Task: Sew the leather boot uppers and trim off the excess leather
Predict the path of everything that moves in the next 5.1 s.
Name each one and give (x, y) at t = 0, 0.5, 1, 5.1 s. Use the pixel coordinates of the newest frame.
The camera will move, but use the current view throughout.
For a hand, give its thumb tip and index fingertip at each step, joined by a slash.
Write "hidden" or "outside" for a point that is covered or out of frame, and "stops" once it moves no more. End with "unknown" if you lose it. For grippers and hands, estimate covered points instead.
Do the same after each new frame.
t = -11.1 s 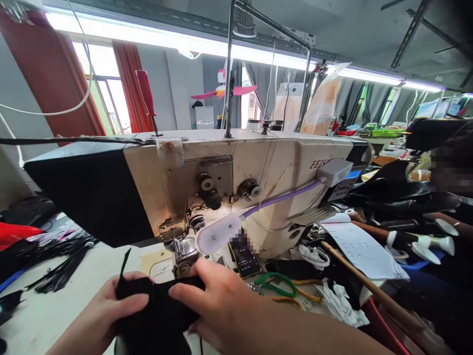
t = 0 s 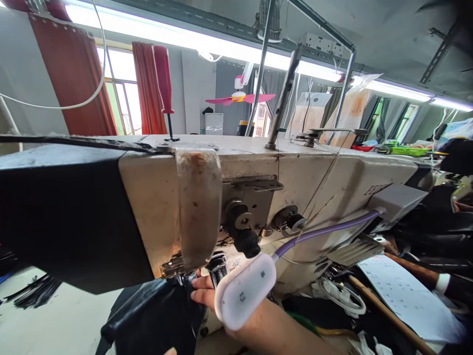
black leather boot upper: (154, 318) (155, 312) (156, 306) hidden

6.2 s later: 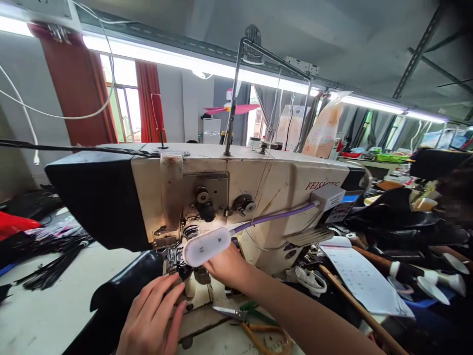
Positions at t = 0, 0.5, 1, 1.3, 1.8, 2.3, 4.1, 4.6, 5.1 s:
small thread snips: hidden hidden hidden hidden hidden hidden (250, 216) outside (222, 343)
metal thread bobbin: (248, 207) (248, 207) (248, 207) (248, 207) (248, 207) (248, 207) (244, 205) (221, 286) outside
left hand: (177, 302)/(184, 286) (174, 281)/(180, 269) (174, 271)/(180, 266) (176, 267)/(178, 264) (176, 263)/(175, 263) (164, 290)/(168, 280) unknown
right hand: (194, 259)/(196, 255) (200, 253)/(200, 256) (197, 254)/(197, 253) (196, 258)/(197, 257) (194, 269)/(191, 260) (194, 276)/(183, 254) (261, 213)/(251, 198) outside outside

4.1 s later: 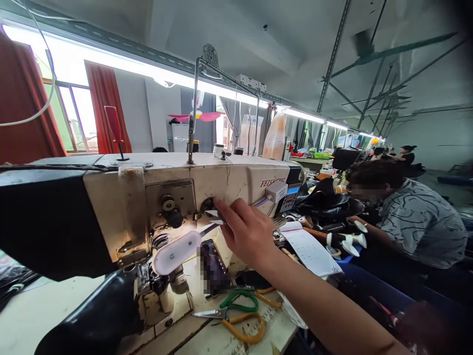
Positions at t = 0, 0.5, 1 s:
small thread snips: (217, 216) outside (202, 343)
metal thread bobbin: (211, 207) (197, 285) outside
right hand: (226, 212)/(216, 200) outside outside

